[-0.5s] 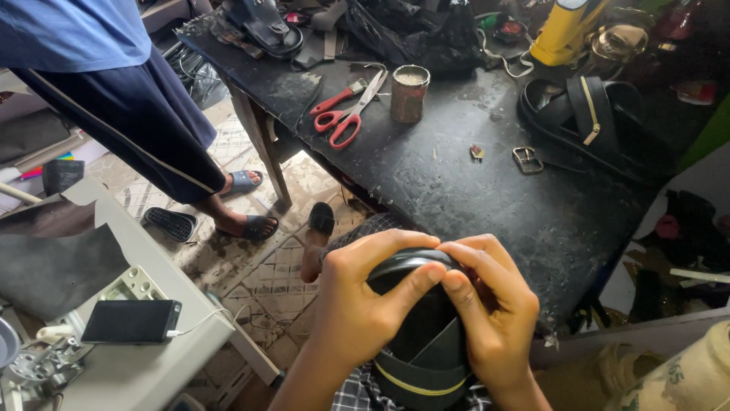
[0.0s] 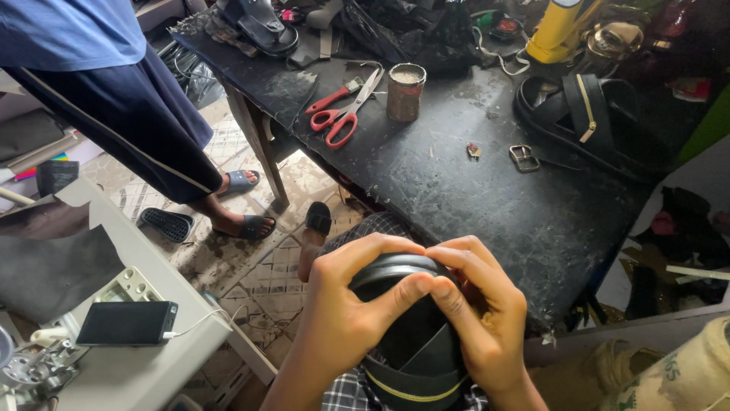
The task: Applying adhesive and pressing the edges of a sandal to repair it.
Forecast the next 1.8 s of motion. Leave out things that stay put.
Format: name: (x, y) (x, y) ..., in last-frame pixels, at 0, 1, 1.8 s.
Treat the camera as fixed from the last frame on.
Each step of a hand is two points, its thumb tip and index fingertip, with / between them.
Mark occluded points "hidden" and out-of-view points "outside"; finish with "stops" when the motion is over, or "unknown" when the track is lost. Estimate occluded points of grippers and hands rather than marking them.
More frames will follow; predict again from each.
black sandal with gold-trimmed strap: (411, 335) (403, 348) (409, 355)
left hand: (429, 277)/(420, 256) (416, 289)/(406, 268) (429, 307)/(417, 273)
right hand: (434, 277)/(426, 258) (428, 293)/(420, 264) (427, 309)/(421, 277)

